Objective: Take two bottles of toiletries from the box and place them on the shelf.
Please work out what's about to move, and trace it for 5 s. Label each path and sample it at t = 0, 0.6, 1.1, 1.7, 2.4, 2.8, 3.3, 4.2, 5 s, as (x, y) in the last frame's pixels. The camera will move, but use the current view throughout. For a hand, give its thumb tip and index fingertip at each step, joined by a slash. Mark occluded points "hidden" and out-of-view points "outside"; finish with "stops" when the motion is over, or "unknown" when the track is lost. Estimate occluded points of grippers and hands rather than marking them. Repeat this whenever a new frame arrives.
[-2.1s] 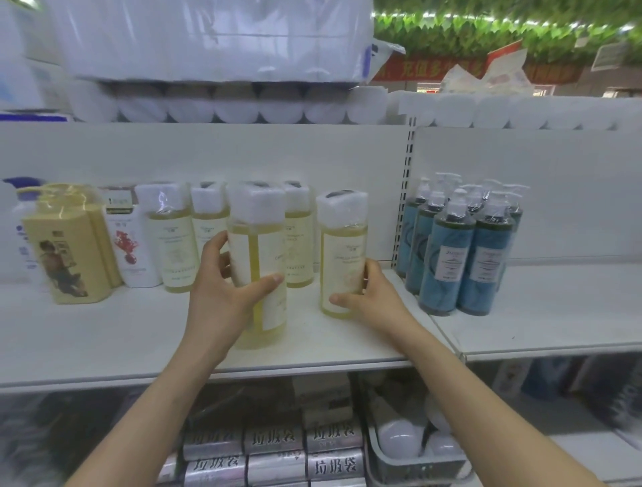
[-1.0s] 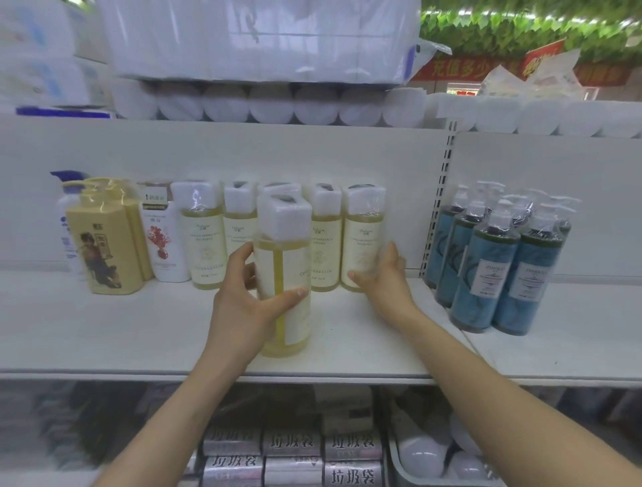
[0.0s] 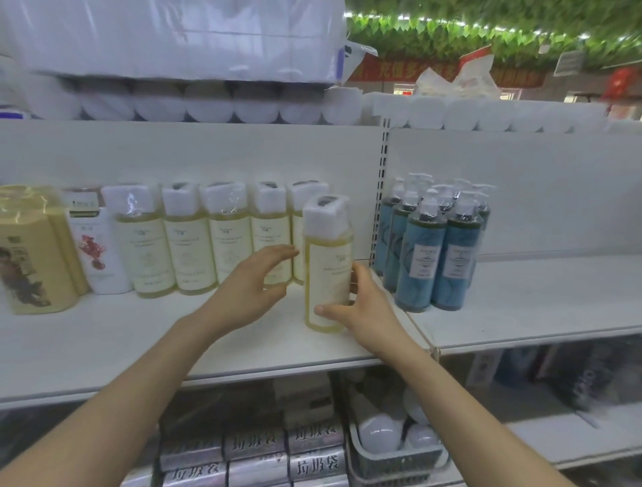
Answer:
yellow toiletry bottle with white cap: (327, 264) (350, 243) (347, 231) stops
left hand: (281, 285)/(296, 250) (311, 288)/(318, 243) (319, 283)/(324, 248) (325, 285)/(319, 251) (471, 443)/(437, 386) outside outside outside outside
right hand: (315, 309)/(337, 264) (339, 279)/(361, 253) (339, 266)/(358, 246) (338, 274)/(367, 249) (495, 448)/(491, 387) outside outside outside outside

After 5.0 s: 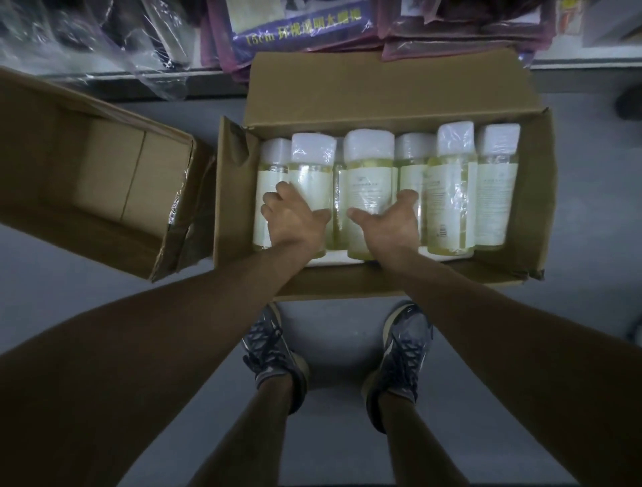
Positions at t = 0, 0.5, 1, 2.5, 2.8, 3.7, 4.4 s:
yellow toiletry bottle with white cap: (369, 191) (366, 195) (392, 196) hidden hidden hidden hidden
right hand: (350, 207)/(395, 199) (345, 210)/(388, 206) (361, 223)/(408, 202) unknown

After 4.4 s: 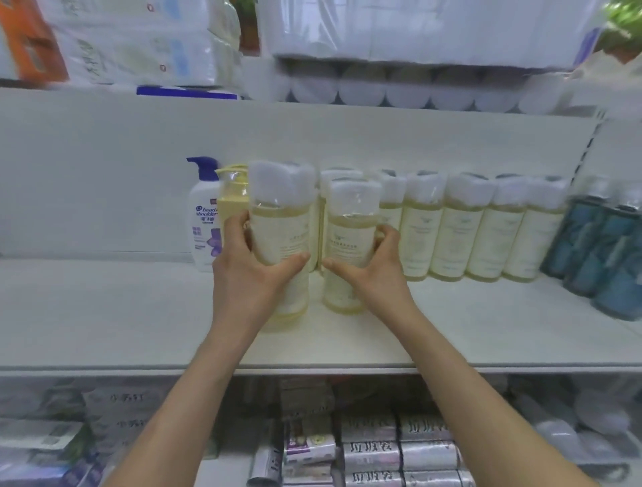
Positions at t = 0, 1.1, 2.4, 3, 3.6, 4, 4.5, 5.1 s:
yellow toiletry bottle with white cap: (350, 244) (353, 243) (345, 239) (357, 226) (344, 240) stops
yellow toiletry bottle with white cap: (281, 241) (287, 254) (299, 263) (417, 254) (408, 250) (404, 246) (395, 244) (401, 247)
left hand: (308, 252)/(257, 212) (314, 264)/(265, 219) (327, 271)/(277, 221) (398, 239)/(365, 204) (365, 260)/(329, 228) (361, 263)/(325, 229) (358, 266)/(326, 215) (352, 270)/(316, 197)
right hand: (325, 256)/(372, 223) (334, 270)/(365, 230) (336, 269)/(370, 242) (387, 285)/(408, 247) (396, 284)/(402, 247) (384, 272)/(408, 242) (368, 276)/(399, 243) (387, 275)/(405, 246)

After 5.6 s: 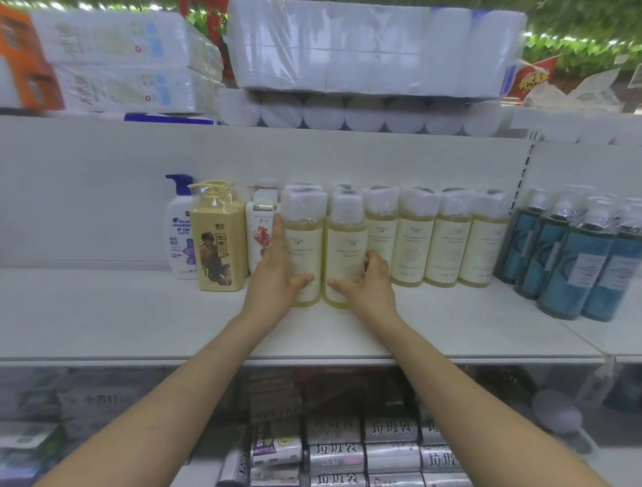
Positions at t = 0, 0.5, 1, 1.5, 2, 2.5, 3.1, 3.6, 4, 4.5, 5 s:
left hand: (311, 274)/(273, 211) (314, 275)/(266, 223) (388, 371)/(366, 295) outside outside outside outside outside outside outside outside
right hand: (327, 278)/(361, 254) (325, 283)/(364, 262) (408, 379)/(418, 317) outside outside outside outside outside outside outside outside

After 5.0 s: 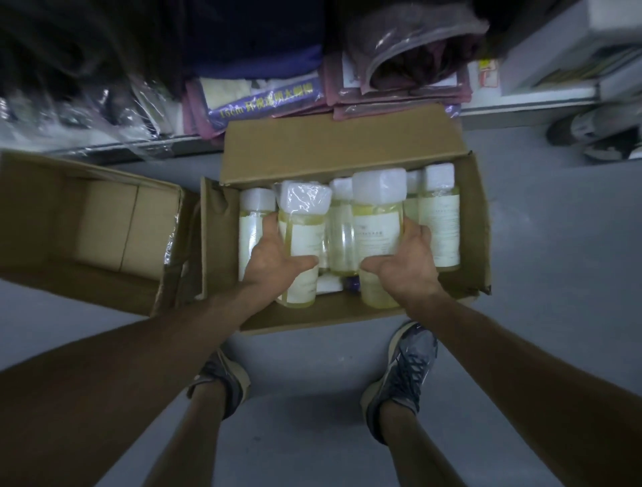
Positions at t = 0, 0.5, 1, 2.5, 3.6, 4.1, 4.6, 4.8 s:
yellow toiletry bottle with white cap: (302, 242) (105, 183) hidden hidden hidden hidden hidden hidden
left hand: (315, 260)/(287, 224) (190, 229)/outside unknown
right hand: (363, 263)/(394, 223) (303, 253)/(396, 63) unknown

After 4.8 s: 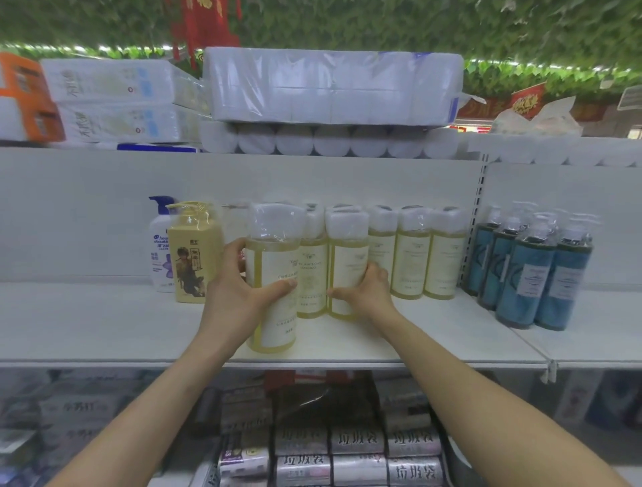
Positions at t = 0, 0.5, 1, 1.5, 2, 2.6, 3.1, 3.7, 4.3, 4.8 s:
yellow toiletry bottle with white cap: (274, 277) (271, 281) (319, 274) (403, 263) (395, 265) (390, 264) (388, 264) (391, 263) (391, 263) hidden
left hand: (296, 281)/(258, 240) (293, 283)/(251, 244) (338, 277)/(298, 238) (392, 263)/(369, 235) (355, 283)/(350, 236) (349, 297)/(348, 242) (353, 300)/(349, 242) (357, 333)/(341, 270) outside/(488, 436) outside
right hand: (325, 291)/(357, 267) (332, 295)/(355, 272) (352, 281)/(359, 262) (383, 295)/(404, 267) (374, 296)/(399, 272) (376, 305)/(395, 276) (376, 304)/(392, 282) (383, 312)/(406, 281) outside/(536, 450) outside

